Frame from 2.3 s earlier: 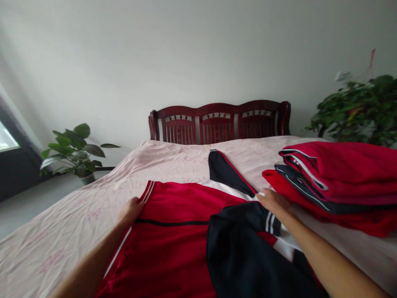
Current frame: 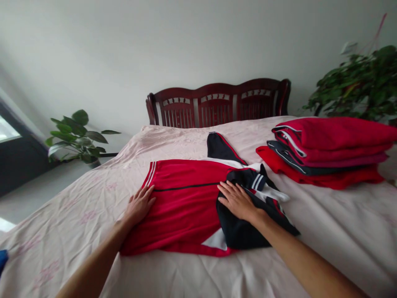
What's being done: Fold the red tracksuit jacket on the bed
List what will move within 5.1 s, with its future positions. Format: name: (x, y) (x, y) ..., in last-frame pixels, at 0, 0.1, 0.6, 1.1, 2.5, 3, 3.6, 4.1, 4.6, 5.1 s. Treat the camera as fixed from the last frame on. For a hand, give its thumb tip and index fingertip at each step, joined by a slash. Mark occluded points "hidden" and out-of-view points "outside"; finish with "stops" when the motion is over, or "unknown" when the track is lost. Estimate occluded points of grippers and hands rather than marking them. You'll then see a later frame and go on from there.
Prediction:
red tracksuit jacket with navy sleeves: (202, 201) (201, 201) (201, 202) (201, 202) (199, 205) (198, 204) (206, 209) (203, 207) stops
left hand: (154, 197)/(153, 187) (144, 199)/(143, 191) (116, 237)/(114, 241) (118, 229)/(119, 230) (169, 219)/(170, 203) (170, 218)/(169, 203) (169, 217)/(169, 203) (169, 218)/(170, 203) (174, 222)/(181, 209) (174, 224)/(179, 210)
right hand: (219, 199)/(217, 187) (223, 197)/(220, 186) (198, 250)/(200, 254) (200, 248)/(198, 251) (208, 239)/(202, 238) (246, 176)/(242, 175) (318, 217)/(321, 230) (283, 216)/(275, 220) (271, 187)/(265, 183) (265, 184)/(265, 184)

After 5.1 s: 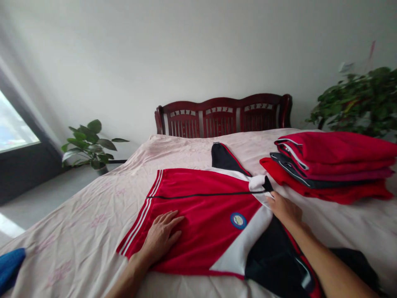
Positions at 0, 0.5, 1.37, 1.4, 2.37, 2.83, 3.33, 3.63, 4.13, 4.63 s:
left hand: (180, 231)/(185, 217) (144, 202)/(146, 201) (150, 198)/(145, 195) (151, 197)/(146, 191) (178, 202)/(181, 198) (182, 209)/(181, 197) (184, 203)/(181, 200) (194, 191)/(192, 188) (193, 195)/(191, 189) (182, 197)/(182, 187)
right hand: (269, 196)/(270, 196) (271, 196)/(271, 195) (274, 196)/(271, 190) (273, 196)/(269, 187) (209, 254)/(208, 238) (214, 294)/(208, 281) (233, 237)/(238, 246) unknown

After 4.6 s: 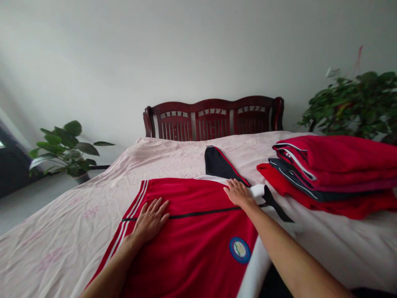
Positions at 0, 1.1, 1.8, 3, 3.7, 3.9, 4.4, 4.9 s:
red tracksuit jacket with navy sleeves: (203, 232) (209, 242) (206, 246) (208, 251) (208, 251) (208, 251) (210, 247) (207, 223)
left hand: (169, 214)/(170, 201) (160, 217)/(163, 208) (100, 256)/(100, 259) (114, 265)/(120, 246) outside/(93, 295) outside outside (123, 216)/(123, 218)
right hand: (226, 187)/(228, 180) (255, 287)/(247, 295) outside outside outside outside (316, 271)/(298, 261) (273, 209)/(268, 207)

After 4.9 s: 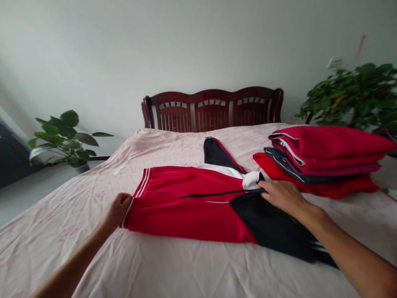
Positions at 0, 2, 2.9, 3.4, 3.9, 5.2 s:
left hand: (130, 197)/(130, 199) (183, 226)/(194, 219) (155, 203)/(153, 204) (142, 201)/(139, 205) (133, 205)/(129, 209) (165, 211)/(167, 197)

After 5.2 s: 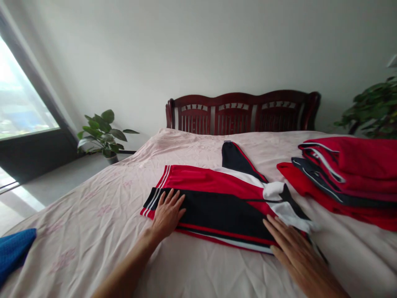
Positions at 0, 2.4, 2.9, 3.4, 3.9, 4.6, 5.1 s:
red tracksuit jacket with navy sleeves: (222, 205) (225, 207) (222, 204) (222, 213) (219, 220) (214, 217) (215, 217)
left hand: (183, 207)/(185, 195) (163, 198)/(162, 187) (157, 193)/(151, 190) (152, 208)/(151, 207) (160, 197)/(160, 188) (169, 180)/(168, 183) (164, 178)/(166, 180)
right hand: (274, 249)/(266, 224) (323, 257)/(302, 236) (296, 247)/(270, 230) (315, 258)/(288, 250) (262, 213)/(250, 206) (234, 187)/(234, 180) (241, 185)/(243, 177)

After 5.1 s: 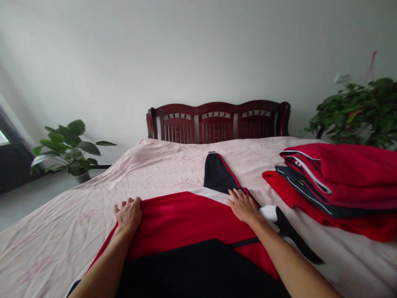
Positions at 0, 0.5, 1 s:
left hand: (137, 202)/(141, 203) (175, 213)/(175, 201) unknown
right hand: (229, 200)/(230, 190) (235, 186)/(234, 188) (230, 180)/(232, 180)

